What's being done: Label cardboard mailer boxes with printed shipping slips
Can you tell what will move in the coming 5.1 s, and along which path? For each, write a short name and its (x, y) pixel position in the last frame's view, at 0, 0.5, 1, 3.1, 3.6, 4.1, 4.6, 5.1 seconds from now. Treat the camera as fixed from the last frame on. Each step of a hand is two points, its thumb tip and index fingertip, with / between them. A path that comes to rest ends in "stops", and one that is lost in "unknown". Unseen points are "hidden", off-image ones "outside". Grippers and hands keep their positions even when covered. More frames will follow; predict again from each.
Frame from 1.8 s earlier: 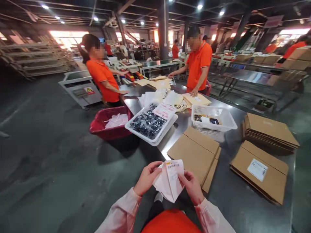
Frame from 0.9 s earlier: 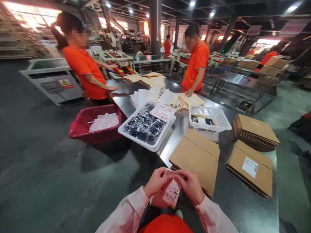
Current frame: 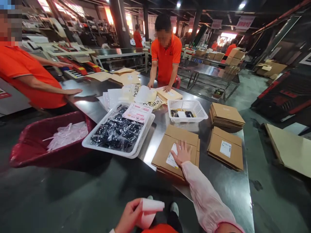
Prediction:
strip of shipping labels on white backing: (148, 211) (161, 170) hidden (157, 172) (178, 165) (184, 197) (172, 193) (164, 187)
flat cardboard mailer box: (177, 151) (178, 154) (222, 196) (225, 199) (225, 199) hidden hidden hidden
flat cardboard mailer box: hidden hidden (176, 154) (180, 155) (205, 164) (229, 201) stops
left hand: (146, 200)/(149, 205) (163, 154)/(164, 157) unknown
right hand: (168, 155)/(172, 145) (193, 170)/(195, 165) (236, 211)/(241, 207) (171, 183)/(167, 174) (224, 188)/(220, 180) (188, 193)/(183, 185) (174, 180)/(175, 177) (179, 147)/(182, 144)

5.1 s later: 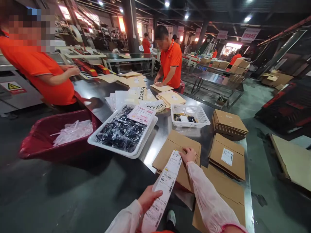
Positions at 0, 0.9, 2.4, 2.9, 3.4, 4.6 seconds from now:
strip of shipping labels on white backing: (163, 191) (165, 181) (166, 191) (165, 181) (164, 170) (174, 209)
flat cardboard mailer box: (178, 157) (182, 166) (234, 209) (234, 209) (234, 209) hidden
flat cardboard mailer box: hidden hidden (179, 158) (179, 158) (181, 160) (236, 214)
left hand: (164, 193)/(165, 193) (171, 159)/(170, 158) (167, 192)/(167, 190) unknown
right hand: (180, 151)/(183, 149) (195, 181)/(199, 175) (180, 152)/(180, 152) (166, 163)/(170, 153) (191, 177)/(195, 172) (181, 184)/(179, 183)

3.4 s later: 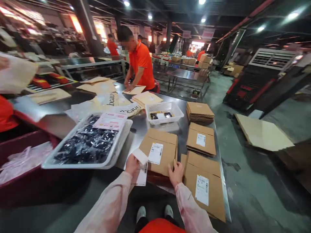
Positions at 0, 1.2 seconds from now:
strip of shipping labels on white backing: (141, 166) (153, 197)
flat cardboard mailer box: (158, 152) (202, 180)
left hand: (146, 153)/(144, 154) (157, 172)/(156, 176)
right hand: (170, 164)/(174, 159) (157, 173)/(157, 173)

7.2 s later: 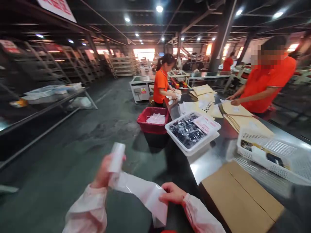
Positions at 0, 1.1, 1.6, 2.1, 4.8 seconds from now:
strip of shipping labels on white backing: (136, 186) (106, 131) (122, 113) (157, 115) hidden
small white printed slips: hidden hidden (151, 110) hidden (252, 223)
right hand: (156, 200)/(160, 196) (123, 125)/(126, 130) (148, 102)/(149, 106) (162, 109)/(161, 106) outside

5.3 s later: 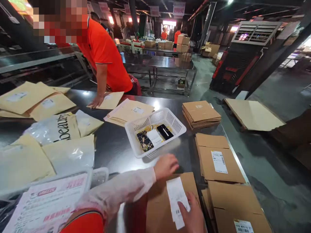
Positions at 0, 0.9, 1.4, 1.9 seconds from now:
small white printed slips: (178, 201) outside outside (162, 229)
white pen with black tip: hidden (190, 188) (193, 221) outside
left hand: (177, 169)/(176, 168) (188, 180)/(190, 178) (169, 222)/(172, 210) (143, 229)/(139, 218)
right hand: (182, 200)/(185, 191) (183, 208)/(183, 188) (184, 222)/(179, 209) (179, 232)/(179, 224)

